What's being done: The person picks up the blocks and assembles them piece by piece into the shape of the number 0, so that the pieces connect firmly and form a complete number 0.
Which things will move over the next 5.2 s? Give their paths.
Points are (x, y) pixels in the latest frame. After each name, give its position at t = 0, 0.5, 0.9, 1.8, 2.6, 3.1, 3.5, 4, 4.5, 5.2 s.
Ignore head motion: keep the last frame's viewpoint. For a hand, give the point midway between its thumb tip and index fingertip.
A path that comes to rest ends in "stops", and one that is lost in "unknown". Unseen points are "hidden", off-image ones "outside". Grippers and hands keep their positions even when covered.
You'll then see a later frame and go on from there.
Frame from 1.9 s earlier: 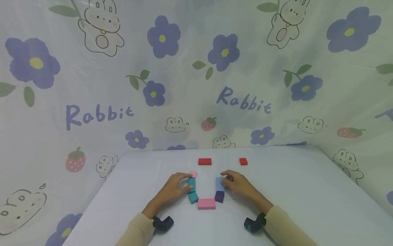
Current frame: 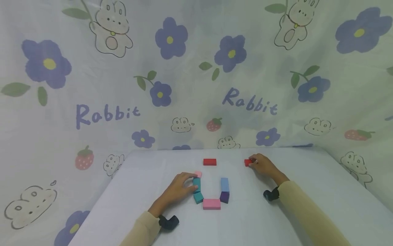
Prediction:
small red cube block: (247, 163) (247, 162) (237, 161) (224, 172) stops
right hand: (244, 163) (241, 163) (232, 163) (218, 172) (219, 174) (219, 174) (219, 175) (218, 174) (218, 175) (218, 170)

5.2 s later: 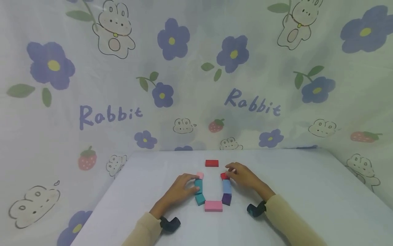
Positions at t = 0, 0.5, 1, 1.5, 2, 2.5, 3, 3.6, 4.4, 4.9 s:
long red rectangular block: (212, 163) (212, 163) (211, 163) (210, 163) (211, 163) (210, 162) (208, 165) (211, 171) stops
right hand: (220, 172) (215, 165) (206, 164) (204, 164) (204, 162) (205, 166) (203, 167) (204, 174) (202, 169) (216, 172)

